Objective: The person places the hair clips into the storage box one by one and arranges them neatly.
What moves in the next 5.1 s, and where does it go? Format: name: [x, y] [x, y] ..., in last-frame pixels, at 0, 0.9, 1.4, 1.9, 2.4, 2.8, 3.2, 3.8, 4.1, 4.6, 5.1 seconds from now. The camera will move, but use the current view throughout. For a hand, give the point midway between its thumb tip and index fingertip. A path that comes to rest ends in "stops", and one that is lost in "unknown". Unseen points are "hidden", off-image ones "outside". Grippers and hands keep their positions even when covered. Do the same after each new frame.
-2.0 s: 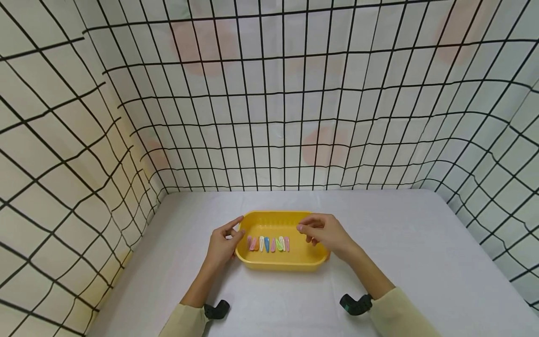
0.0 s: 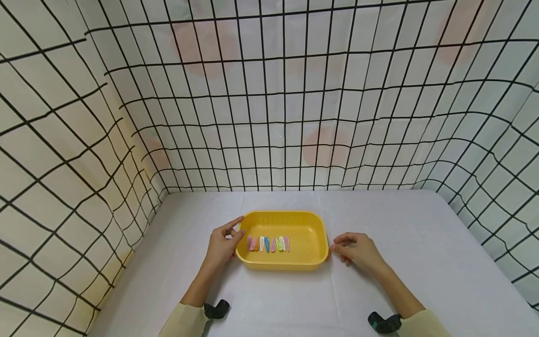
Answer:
orange hair clip: hidden [330, 256] [334, 257] [338, 255] [341, 250] [340, 238] [330, 234] [309, 232] [300, 232] [290, 235] [291, 240]
right hand: [336, 245] [335, 251] [337, 249] [337, 245] [341, 240] [341, 229] [332, 224] [312, 224] [303, 225] [293, 228] [295, 235]

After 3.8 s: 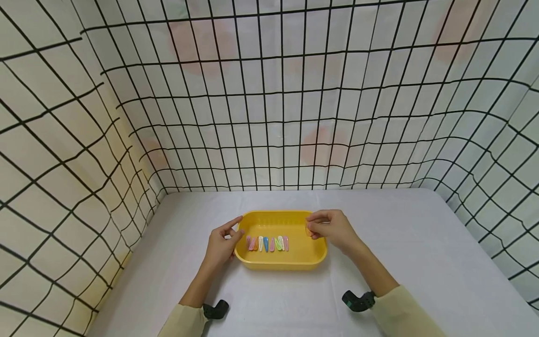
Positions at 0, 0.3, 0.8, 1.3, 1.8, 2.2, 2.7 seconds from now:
orange hair clip: [308, 231] [299, 231] [289, 234] [290, 240] [291, 243] stops
right hand: [311, 223] [302, 224] [292, 228] [294, 234] stops

